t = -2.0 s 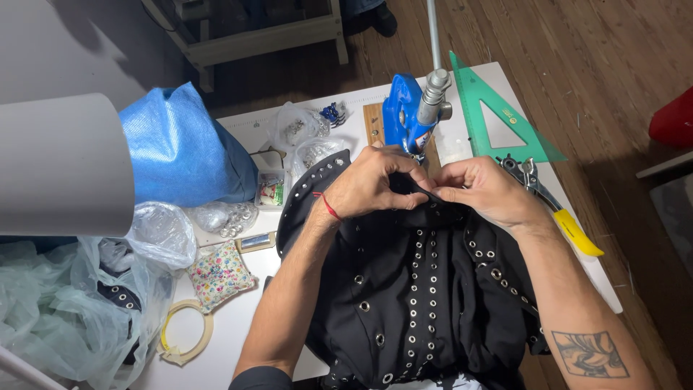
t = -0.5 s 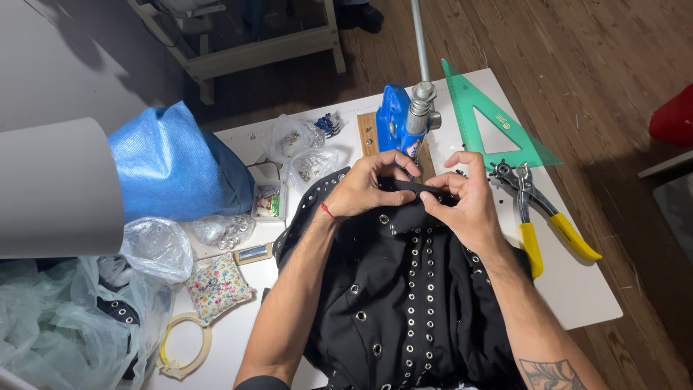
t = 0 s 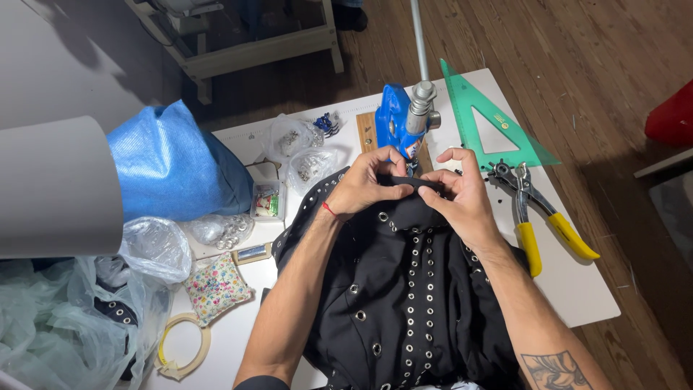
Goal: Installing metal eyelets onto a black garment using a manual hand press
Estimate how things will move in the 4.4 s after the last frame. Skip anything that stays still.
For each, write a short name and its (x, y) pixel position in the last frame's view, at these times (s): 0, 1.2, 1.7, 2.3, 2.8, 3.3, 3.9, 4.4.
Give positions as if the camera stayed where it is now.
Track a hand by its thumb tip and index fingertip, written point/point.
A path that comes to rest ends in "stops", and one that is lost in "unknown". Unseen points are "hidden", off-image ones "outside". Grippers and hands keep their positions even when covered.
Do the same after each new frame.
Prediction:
black garment with metal eyelets: (395, 290) (392, 283) (399, 279) (402, 276) (390, 275) (381, 273) stops
small clear plastic bag of eyelet parts: (314, 169) (314, 169) (314, 169) (314, 169) (314, 169) (300, 157) stops
left hand: (412, 192)/(406, 174) (404, 166)/(399, 157) (404, 166)/(401, 158) (405, 165)/(399, 163) (391, 169)/(393, 161) (367, 167)/(369, 157) (334, 230)/(335, 219) (337, 242)/(337, 230)
right hand: (424, 191)/(442, 161) (413, 159)/(432, 135) (441, 138)/(440, 131) (442, 178)/(438, 180) (361, 151)/(364, 153) (316, 160)/(297, 150) (310, 154)/(310, 162) (315, 155)/(315, 158)

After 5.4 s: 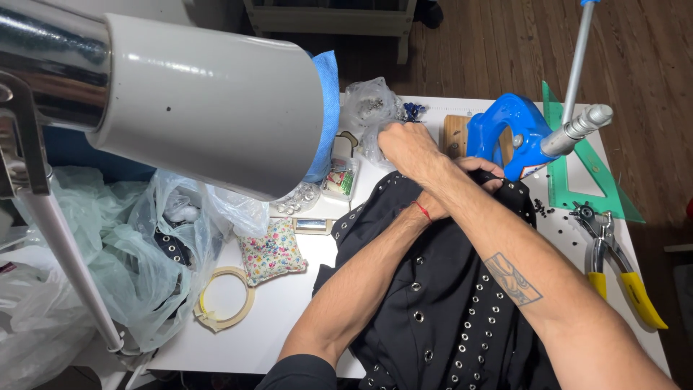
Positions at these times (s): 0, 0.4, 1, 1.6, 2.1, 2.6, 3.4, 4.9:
black garment with metal eyelets: (444, 290) (447, 288) (454, 296) (450, 290) (456, 293) (460, 289) (458, 292) (482, 275)
small clear plastic bag of eyelet parts: (372, 146) (374, 148) (388, 171) (391, 141) (402, 140) stops
left hand: (496, 185)/(499, 169) (505, 189)/(508, 173) (445, 154)/(449, 152) (451, 141)/(453, 136) (497, 188)/(499, 177) (496, 190)/(498, 173) (497, 187)/(496, 179) (497, 185)/(490, 178)
right hand: (395, 149)/(394, 154) (391, 148)/(392, 154) (412, 154)/(417, 157) (399, 130)/(408, 139) (570, 179)/(567, 183) (525, 164)/(532, 167) (497, 183)/(506, 182) (514, 198)/(500, 185)

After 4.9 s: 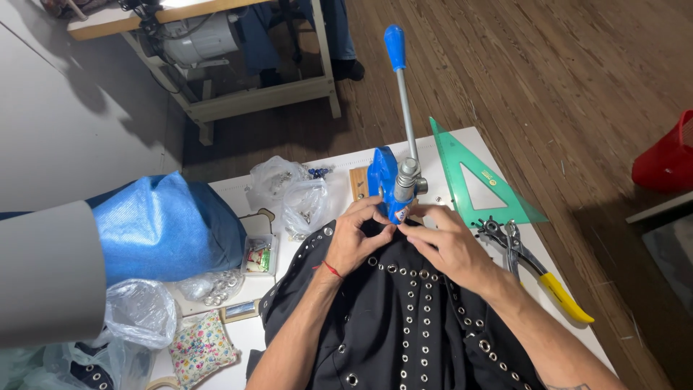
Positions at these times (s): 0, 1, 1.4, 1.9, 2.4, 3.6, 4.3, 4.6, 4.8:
black garment with metal eyelets: (401, 320) (396, 314) (392, 312) (391, 313) (398, 317) (398, 338) (397, 380) (388, 383) (391, 382)
hand press lever with blue grip: (404, 97) (462, 151) (463, 199) (461, 217) (407, 139) stops
strip of masking tape: hidden hidden hidden hidden hidden hidden (383, 312) (369, 351) (368, 352)
left hand: (394, 228)/(388, 223) (395, 230)/(392, 228) (395, 232)/(392, 220) (396, 231)/(392, 223) (397, 231)/(393, 220) (356, 243)/(365, 239) (306, 311)/(311, 311) (297, 359)/(300, 358) (297, 352)/(300, 354)
right hand: (408, 237)/(395, 228) (494, 62)/(468, 113) (515, 176)/(499, 211) (537, 263)/(490, 260) (421, 100)/(406, 86) (434, 239)/(427, 247) (481, 295)/(461, 298) (489, 319)/(476, 333) (482, 319)/(473, 334)

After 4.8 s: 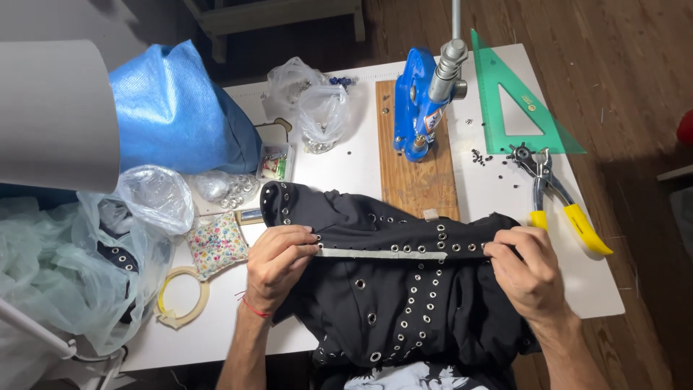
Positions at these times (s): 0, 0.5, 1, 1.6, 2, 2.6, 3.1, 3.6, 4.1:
strip of masking tape: (381, 255) (378, 251) (394, 239) (391, 247) (388, 246) (390, 240) (393, 241) stops
left hand: (312, 247)/(315, 250) (311, 241)/(312, 249) (447, 217)/(441, 191) (446, 231)/(465, 208) (446, 230)/(466, 211) (447, 226)/(472, 208) (443, 218)/(461, 201) (442, 216)/(460, 196) (445, 216)/(461, 193)
right hand: (499, 235)/(487, 248) (436, 247)/(445, 245) (439, 237)/(447, 239) (436, 242)/(438, 234) (438, 241)/(435, 236) (444, 238)/(444, 232) (448, 233)/(450, 233) (452, 231)/(452, 231) (458, 237)/(456, 241)

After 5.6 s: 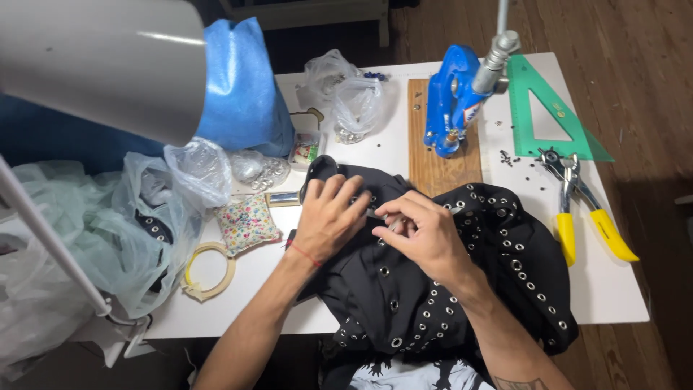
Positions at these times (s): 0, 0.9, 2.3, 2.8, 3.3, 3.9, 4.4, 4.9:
strip of masking tape: (374, 214) (382, 211) (377, 211) (406, 225) (437, 208) (437, 208) (417, 225) (434, 209)
left hand: (364, 212)/(366, 197) (370, 205)/(372, 204) (368, 204)/(368, 204) (379, 211)/(374, 212) (377, 214)/(374, 216) (375, 210)/(372, 217) (374, 210)/(370, 216) (370, 214)/(370, 221)
right hand: (377, 226)/(377, 213) (378, 209)/(378, 209) (386, 212)/(380, 213) (385, 215)/(388, 221) stops

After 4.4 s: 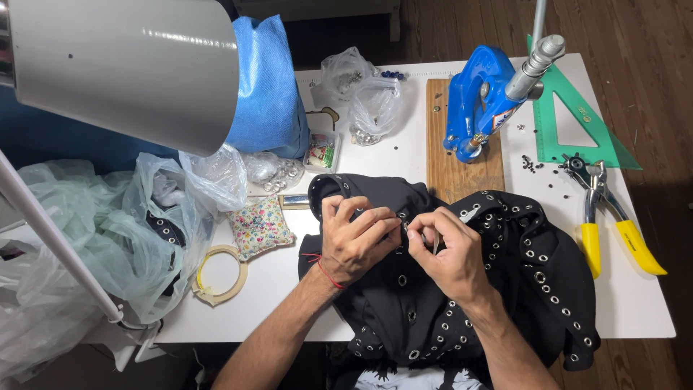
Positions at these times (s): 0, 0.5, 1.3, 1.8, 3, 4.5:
strip of masking tape: (442, 235) (459, 218) (457, 221) (416, 227) (563, 227) (468, 214)
left hand: (399, 220)/(394, 226) (395, 225)/(394, 231) (405, 230)/(396, 234) (395, 227)/(389, 231) (355, 232)/(352, 235) (437, 205)/(443, 211)
right hand: (410, 228)/(413, 231) (410, 227)/(412, 232) (410, 232)/(409, 236) (428, 223)/(425, 229) (613, 225)/(607, 224) (448, 206)/(449, 205)

